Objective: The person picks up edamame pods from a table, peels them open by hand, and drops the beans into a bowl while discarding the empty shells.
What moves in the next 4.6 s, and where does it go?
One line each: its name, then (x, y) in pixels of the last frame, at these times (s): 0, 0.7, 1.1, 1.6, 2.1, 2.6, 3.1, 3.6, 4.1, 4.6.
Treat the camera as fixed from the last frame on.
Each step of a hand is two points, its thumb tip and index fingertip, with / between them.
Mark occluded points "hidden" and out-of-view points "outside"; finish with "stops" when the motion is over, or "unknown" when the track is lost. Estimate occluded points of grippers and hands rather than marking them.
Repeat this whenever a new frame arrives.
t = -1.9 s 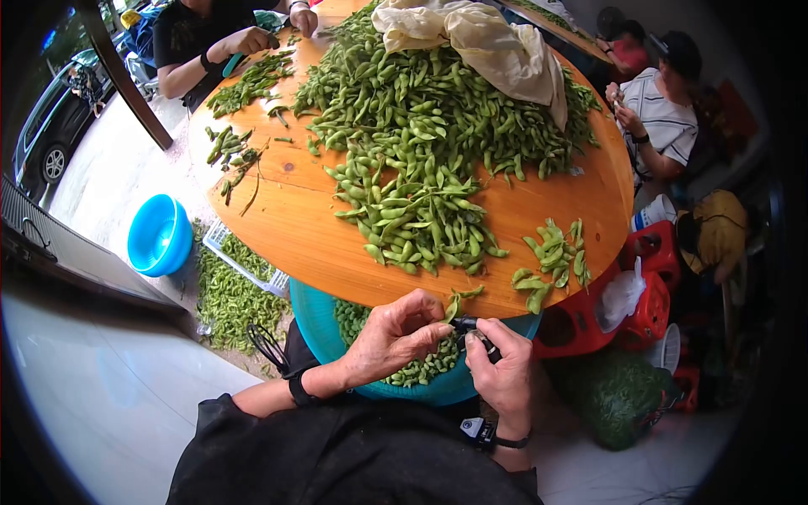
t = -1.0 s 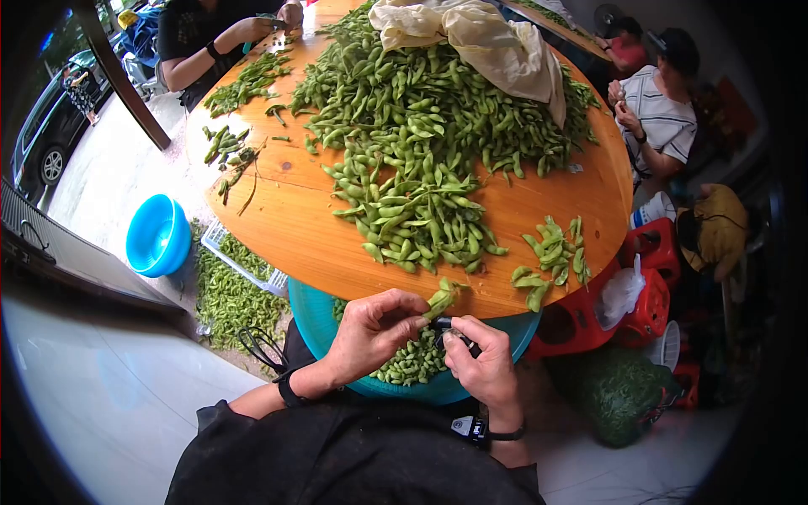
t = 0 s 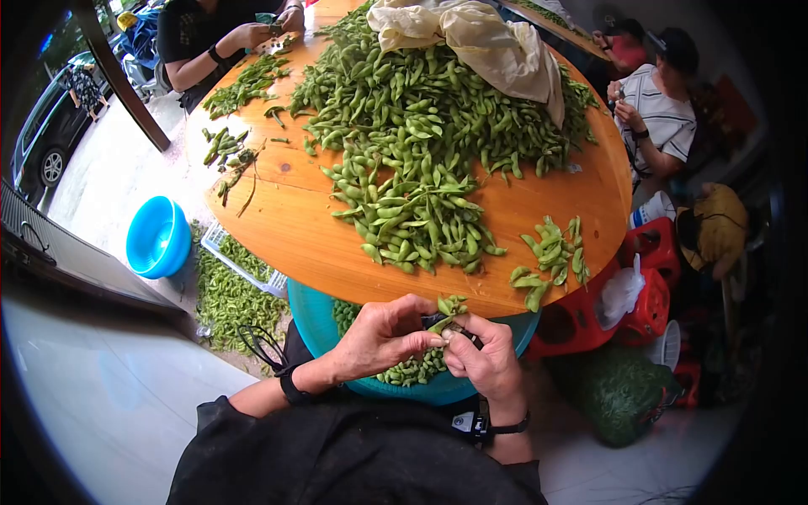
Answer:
small black shelling tool: (457, 328) (459, 335) (467, 338) (470, 340) (493, 318) (469, 330) (469, 333) (457, 335) (451, 340) (475, 340)
bunch of green edamame pods: (447, 312) (448, 312) (448, 312) (450, 322) (447, 306) (443, 310) (444, 308) (445, 313) (453, 311) (457, 331)
left hand: (437, 343)/(444, 316) (428, 338)/(443, 312) (417, 344)/(441, 321) (443, 338)/(445, 314) (436, 325)/(435, 310) (433, 328)/(429, 325) (435, 334)/(430, 331) (430, 344)/(433, 321) (422, 332)/(436, 306) (432, 337)/(439, 312)
right hand: (447, 335)/(432, 316) (444, 334)/(441, 324) (452, 340)/(451, 330) (454, 346)/(448, 342) (475, 334)/(475, 323) (458, 337)/(456, 330) (455, 338)/(446, 324) (444, 339)/(438, 331) (444, 337)/(444, 322) (471, 350)/(461, 341)

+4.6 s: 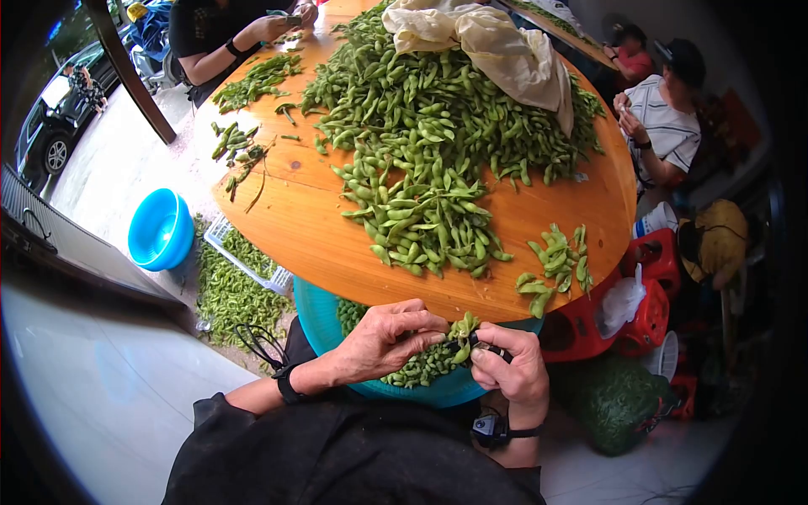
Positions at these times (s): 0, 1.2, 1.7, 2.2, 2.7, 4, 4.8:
small black shelling tool: (481, 343) (478, 334) (470, 332) (470, 334) (465, 335) (451, 335) (469, 327)
bunch of green edamame pods: (463, 335) (460, 312) (460, 315) (458, 317) (450, 318) (446, 311) (438, 316)
left hand: (438, 340)/(447, 315) (449, 334)/(451, 335) (449, 342)/(445, 345) (443, 339)/(442, 345) (446, 340)/(436, 347) (432, 328)/(443, 340) (434, 334)/(435, 349)
right hand: (477, 354)/(467, 344) (471, 344)/(469, 334) (467, 346)/(458, 333) (460, 343)/(454, 333) (456, 345)/(448, 338) (447, 346)/(449, 332) (461, 338)/(453, 325)

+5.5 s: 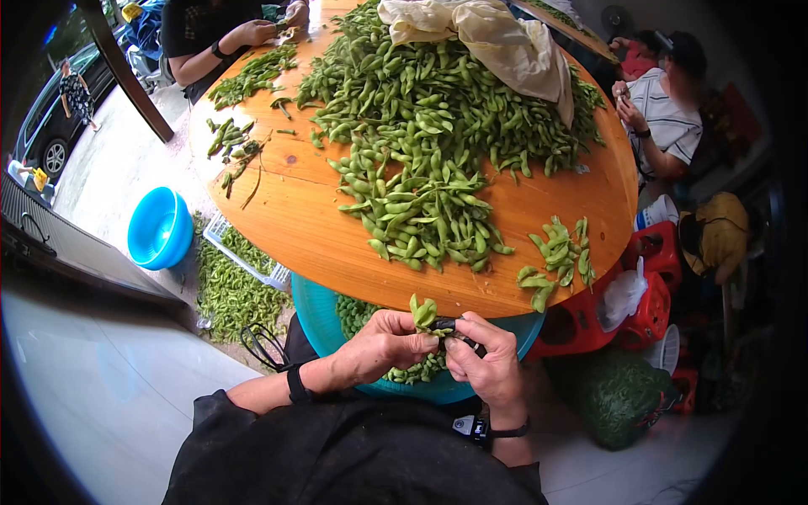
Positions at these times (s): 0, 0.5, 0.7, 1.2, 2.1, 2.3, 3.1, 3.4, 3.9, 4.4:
small black shelling tool: (457, 332) (461, 341) (456, 339) (443, 342) (502, 310) (480, 296) (468, 319) (464, 324) (449, 334) (459, 317)
bunch of green edamame pods: (427, 317) (426, 315) (432, 317) (423, 317) (519, 295) stops
green edamame pod: hidden hidden hidden hidden hidden (445, 287) (453, 322) (460, 325) (435, 335) (436, 325)
left hand: (436, 336)/(431, 347) (435, 344)/(427, 341) (433, 336)/(432, 338) (418, 345)/(421, 353) (417, 251)/(410, 241) (443, 294)/(437, 286) (446, 318)/(439, 331) (455, 325)/(443, 324) (435, 335)/(423, 345) (431, 318)/(434, 339)
right hand: (447, 343)/(439, 330) (443, 344)/(436, 338) (443, 346)/(438, 342) (435, 347)/(433, 336) (499, 315)/(500, 300) (474, 310)/(471, 296) (461, 329)/(459, 326) (459, 331)/(460, 317) (444, 339)/(446, 327) (437, 330)/(446, 313)

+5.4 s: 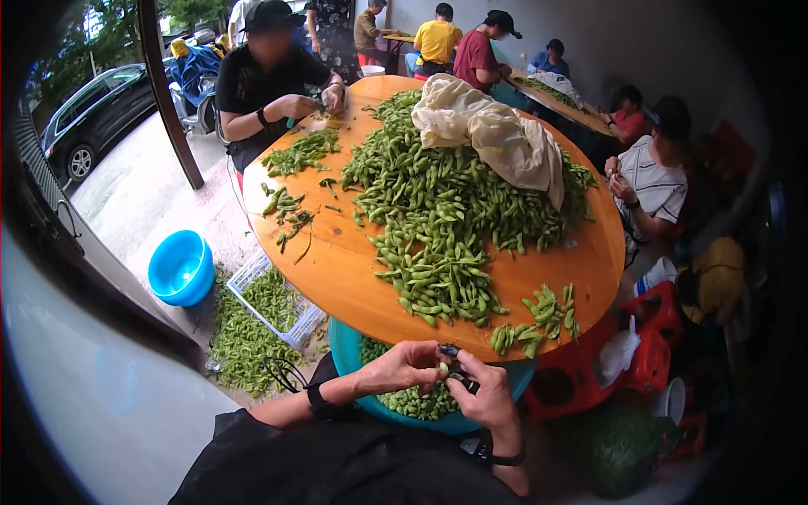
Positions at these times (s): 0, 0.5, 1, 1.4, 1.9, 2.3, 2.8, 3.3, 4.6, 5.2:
small black shelling tool: (456, 361) (516, 340) (497, 351) (481, 339) (476, 339) (477, 339) (477, 345) (479, 347) (474, 345) (472, 351)
green edamame pod: (443, 370) (503, 336) hidden hidden hidden hidden hidden hidden hidden hidden
green edamame pod: hidden hidden hidden (460, 328) (463, 342) (466, 344) (467, 349) (470, 350) (467, 341) (464, 347)
left hand: (445, 373)/(454, 366) (426, 418)/(433, 416) (425, 324)/(435, 313) (454, 338)/(457, 327) (460, 341)/(452, 340) (464, 341)/(457, 353) (460, 346)/(455, 361) (462, 342)/(460, 348) (455, 344)/(453, 354) (462, 353)/(457, 363)
right hand: (452, 379)/(455, 351) (503, 347)/(512, 328) (492, 354)/(494, 341) (473, 350)/(470, 339) (473, 347)/(465, 332) (476, 345)/(465, 338) (477, 355)/(468, 350) (474, 354)/(475, 345) (472, 353)/(462, 345) (466, 358)/(462, 352)

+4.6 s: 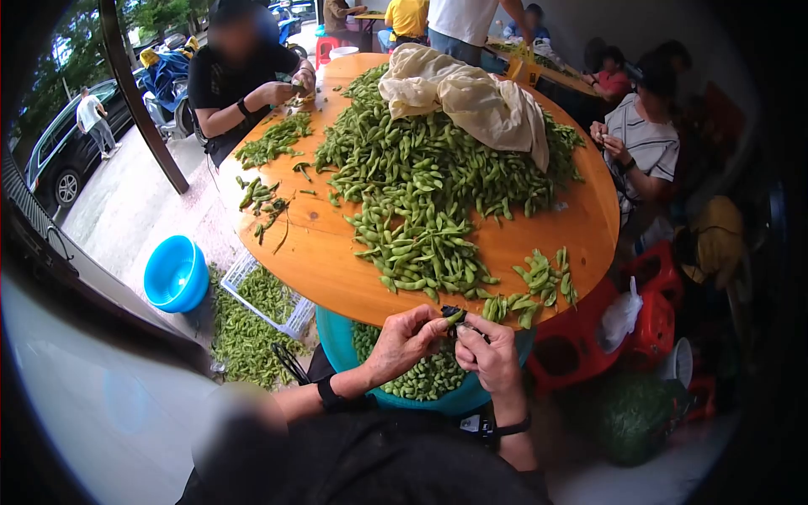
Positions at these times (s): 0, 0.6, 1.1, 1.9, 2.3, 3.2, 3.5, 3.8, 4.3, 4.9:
small black shelling tool: (462, 321) (462, 327) (454, 337) (495, 314) (470, 308) (466, 326) (463, 330) (460, 323) stops
green edamame pod: (454, 317) (452, 323) (443, 332) hidden hidden hidden hidden hidden hidden hidden
green edamame pod: hidden hidden hidden hidden (454, 294) (452, 319) stops
left hand: (442, 320)/(442, 332) (449, 330)/(446, 341) (434, 341)/(449, 320) (401, 291)/(402, 282) (445, 302)/(439, 301) (455, 324)/(448, 303) (450, 333)/(441, 321) (442, 320)/(452, 318) (441, 326)/(452, 319) (446, 318)/(451, 334)
right hand: (461, 329)/(450, 321) (456, 335)/(452, 329) (450, 342)/(450, 331) (497, 318)/(495, 304) (464, 307)/(454, 295) (460, 330)/(455, 322) (459, 333)/(456, 324) (456, 328)/(456, 318) (451, 326)/(451, 313) (460, 322)/(460, 311)

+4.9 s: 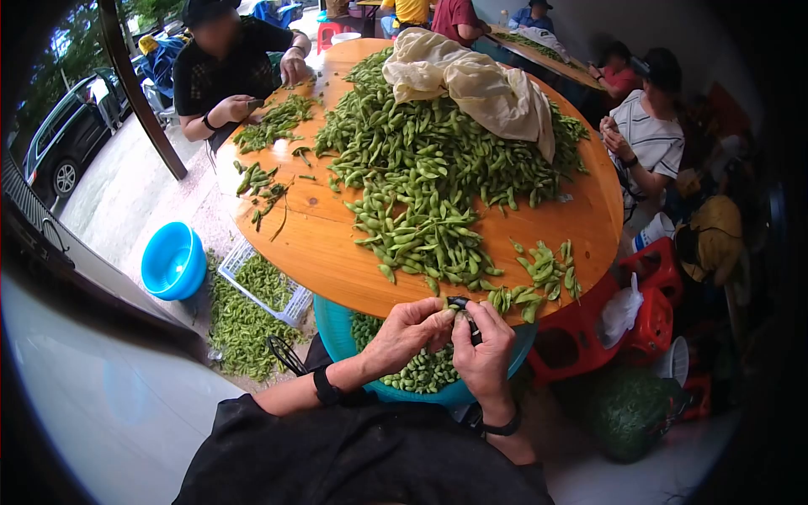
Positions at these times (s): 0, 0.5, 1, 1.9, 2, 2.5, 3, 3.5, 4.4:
small black shelling tool: (465, 312) (465, 309) (468, 312) (492, 307) (523, 295) (513, 296) (470, 304) (467, 311) (452, 328)
green edamame pod: (451, 309) (451, 315) (449, 312) (458, 314) (499, 306) hidden hidden hidden hidden
green edamame pod: hidden hidden hidden hidden hidden hidden (455, 302) (453, 316) (437, 326)
left hand: (450, 311)/(454, 327) (435, 304)/(448, 311) (433, 309)/(445, 307) (428, 312)/(444, 304) (434, 349)/(447, 350) (423, 291)/(441, 278) (448, 303)/(439, 301) (446, 310)/(441, 322) (432, 330)/(423, 334)
right hand: (464, 315)/(464, 304) (464, 314)/(453, 309) (462, 318)/(462, 312) (485, 311)/(481, 306) (516, 302)/(517, 291) (513, 302)/(516, 287) (464, 314)/(456, 295) (464, 319)/(454, 309) (449, 332)/(448, 320)

